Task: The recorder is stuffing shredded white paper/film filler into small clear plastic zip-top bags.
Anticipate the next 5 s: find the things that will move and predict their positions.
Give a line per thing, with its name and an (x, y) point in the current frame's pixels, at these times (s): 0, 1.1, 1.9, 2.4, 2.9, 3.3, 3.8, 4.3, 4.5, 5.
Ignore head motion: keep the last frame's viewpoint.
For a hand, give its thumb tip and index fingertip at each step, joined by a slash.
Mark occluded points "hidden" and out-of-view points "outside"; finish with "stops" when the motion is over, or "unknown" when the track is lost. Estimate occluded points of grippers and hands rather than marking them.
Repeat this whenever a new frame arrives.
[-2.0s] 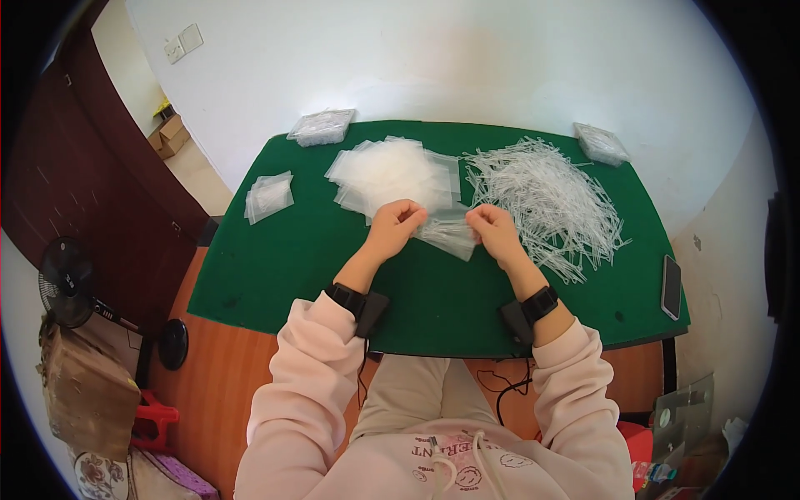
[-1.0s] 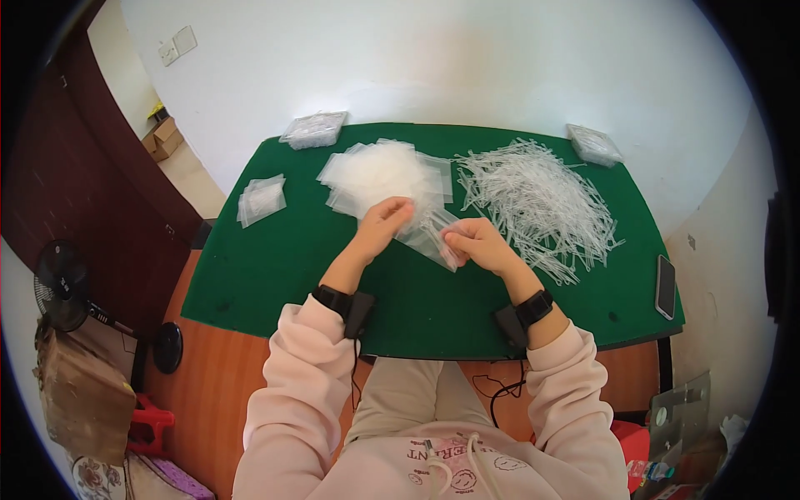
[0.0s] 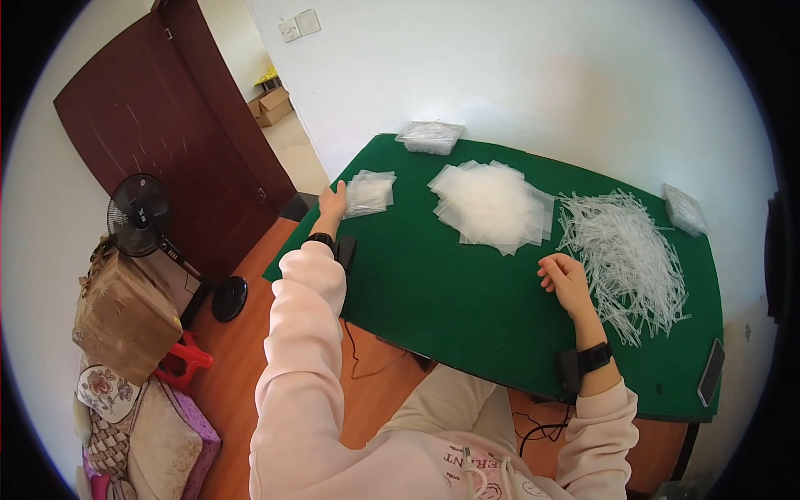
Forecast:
bunch of clear plastic sticks: hidden hidden (547, 267) (544, 261) (522, 249) (481, 215) (502, 228) (533, 262) (537, 262) (517, 238)
left hand: (341, 185)/(334, 189) (506, 215)/(515, 218) (509, 218)/(518, 223) (541, 254)/(548, 252) (525, 226)/(537, 230) (481, 203)/(492, 204) (507, 220)/(514, 219) (534, 262)/(533, 263) (536, 263)/(537, 264) (519, 229)/(529, 230)
right hand: (545, 260)/(541, 265) (564, 271)/(583, 255) (577, 268)/(575, 266) (557, 258)/(557, 255) (535, 273)/(539, 265) (530, 275)/(538, 266) (530, 276)/(534, 274) (539, 265)/(542, 261) (543, 262)/(550, 257) (541, 287)/(543, 281)

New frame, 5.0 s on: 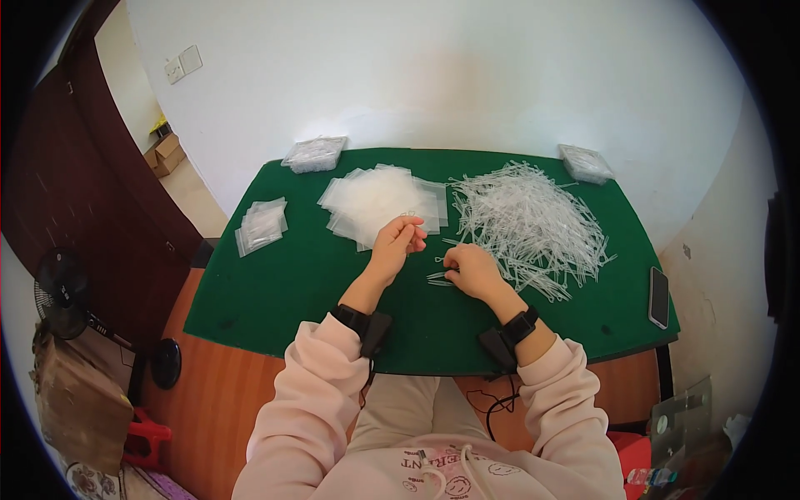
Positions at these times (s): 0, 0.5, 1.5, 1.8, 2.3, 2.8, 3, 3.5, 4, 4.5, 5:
bunch of clear plastic sticks: (411, 234) (406, 236) (419, 244) (421, 247) (383, 235) (409, 236) (430, 254) (436, 262) (414, 241) (403, 232) (413, 242)
left hand: (412, 224)/(422, 223) (405, 223)/(417, 229) (420, 232)/(428, 239) (415, 225)/(422, 232) (370, 212)/(380, 215) (417, 227)/(420, 231) (436, 251)/(438, 252) (444, 260)/(447, 264) (419, 230)/(427, 235) (406, 222)/(417, 224) (417, 230)/(426, 238)
right hand: (450, 274)/(450, 268) (449, 266)/(444, 260) (455, 245)/(457, 242) (435, 267)/(434, 262) (462, 285)/(466, 282) (457, 265)/(457, 263) (451, 257)/(452, 254) (445, 256)/(448, 249) (453, 285)/(458, 279) (450, 296)/(455, 289) (446, 282)/(448, 279)

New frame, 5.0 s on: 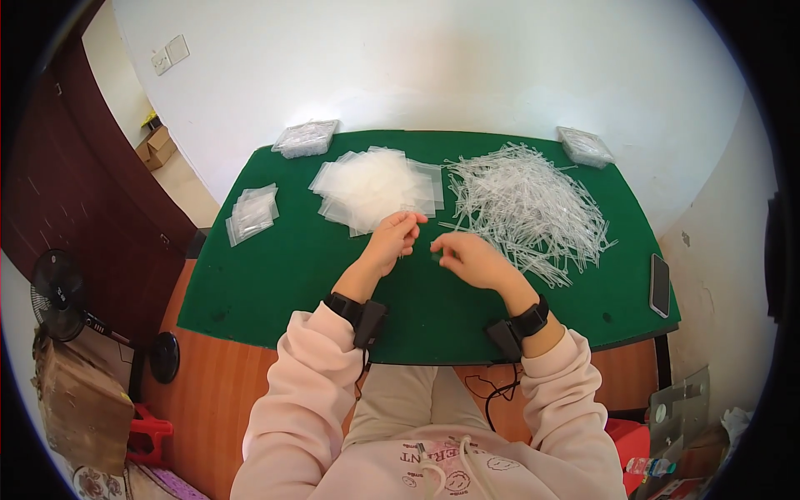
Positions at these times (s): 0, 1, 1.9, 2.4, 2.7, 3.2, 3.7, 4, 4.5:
bunch of clear plastic sticks: (410, 226) (376, 210) (433, 242) (425, 235) (398, 217) (402, 217) (382, 210) (430, 236) (403, 217)
left hand: (413, 214)/(423, 222) (374, 199)/(383, 201) (433, 230)/(439, 240) (428, 223)/(435, 235) (401, 206)/(410, 215) (411, 210)/(416, 217) (397, 203)/(404, 205) (433, 233)/(438, 236) (410, 208)/(419, 218)
right hand: (444, 267)/(446, 263) (459, 245)/(459, 240) (447, 239)/(441, 228) (454, 232)/(461, 219) (469, 239)/(479, 232) (460, 232)/(463, 232) (462, 221)/(459, 219) (447, 241)/(443, 237) (463, 235)/(457, 231)

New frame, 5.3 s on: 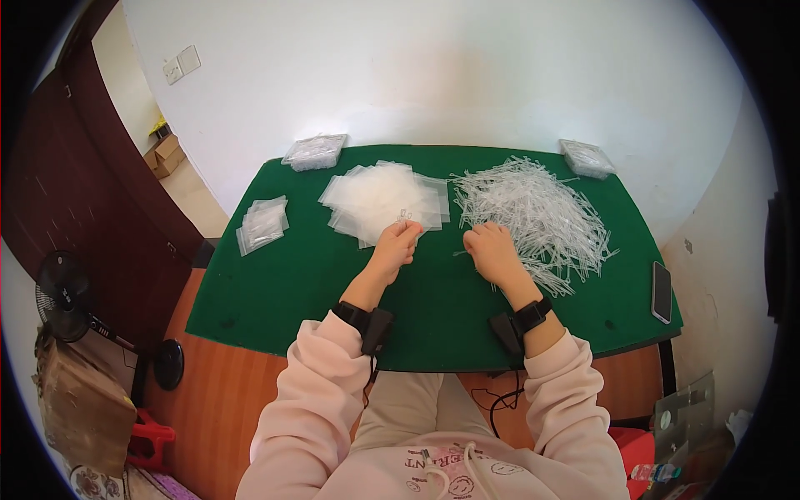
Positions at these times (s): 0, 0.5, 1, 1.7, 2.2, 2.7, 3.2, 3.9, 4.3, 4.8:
bunch of clear plastic sticks: (408, 229) (435, 246) (414, 232) (394, 221) (402, 222) (407, 229) (378, 214) (425, 241) stops
left hand: (419, 224)/(423, 234) (443, 250)/(447, 254) (430, 233)/(433, 235) (399, 213)/(407, 222) (410, 217)/(417, 226) (431, 230)/(433, 227) (388, 205)/(401, 212) (437, 241)/(437, 252) (433, 237)/(434, 244) (436, 237)/(438, 236)
right hand: (474, 249)/(472, 248) (452, 253)/(453, 253) (454, 253)/(456, 249) (482, 248)/(494, 236) (478, 232)/(480, 233) (445, 250)/(440, 247) (451, 259)/(449, 255) (476, 244)/(470, 242) (472, 248)/(470, 246) (453, 245)/(450, 241)

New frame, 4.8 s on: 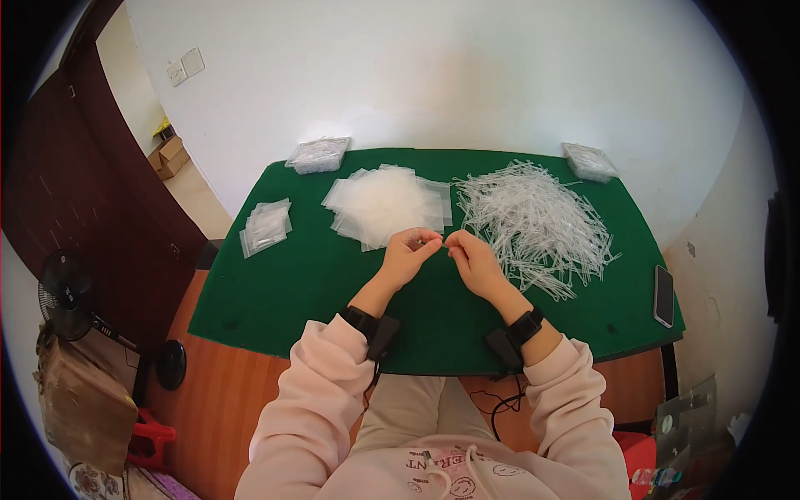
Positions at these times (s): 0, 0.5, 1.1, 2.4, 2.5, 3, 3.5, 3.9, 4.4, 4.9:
bunch of clear plastic sticks: (422, 242) (415, 237) (431, 251) (424, 241) (416, 237) (410, 232) (418, 240) (422, 244) (414, 238) (397, 241)
clear zip-top bag: hidden hidden hidden (427, 203) (426, 206) (460, 273) (456, 275) (459, 271) (456, 272) (426, 261)
left hand: (438, 241)/(440, 239) (430, 230)/(431, 234) (440, 240)/(442, 249) (435, 235)/(432, 254) (426, 229)/(426, 248) (414, 218)/(421, 232) (429, 231)/(429, 240) (428, 237)/(428, 247) (419, 228)/(422, 241) (381, 208)/(393, 233)
right hand: (454, 249)/(452, 244) (447, 257)/(443, 260) (442, 269)/(443, 265) (427, 194)/(435, 194) (426, 197)/(433, 197) (490, 256)/(494, 251) (427, 290)/(436, 247) (427, 285)/(438, 242) (428, 285)/(434, 244) (415, 278)/(428, 236)

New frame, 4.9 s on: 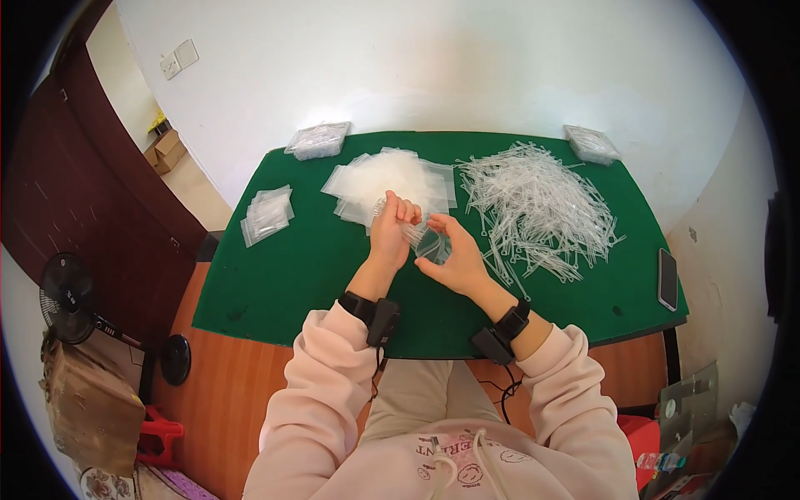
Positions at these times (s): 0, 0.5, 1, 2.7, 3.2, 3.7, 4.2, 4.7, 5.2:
bunch of clear plastic sticks: (402, 224) (434, 231) (473, 222) (442, 238) (442, 242) (441, 244) (438, 254) (438, 267) (437, 274)
clear zip-top bag: (432, 244) (440, 238) (473, 221) (442, 238) (442, 240) (441, 240) (440, 249) (442, 260) (441, 269)
left hand: (386, 191)/(398, 215) (414, 201)/(432, 209) (458, 241)/(464, 214) (442, 244)/(446, 239) (445, 244)/(448, 243) (451, 243)/(453, 241) (442, 231)/(443, 235) stops
right hand: (422, 261)/(434, 218) (427, 253)/(441, 211) (457, 222)/(488, 186) (451, 230)/(455, 215) (447, 233)/(449, 216) (448, 230)/(451, 215) (453, 224)/(455, 230) (453, 228)/(455, 234) (449, 234)/(453, 237)

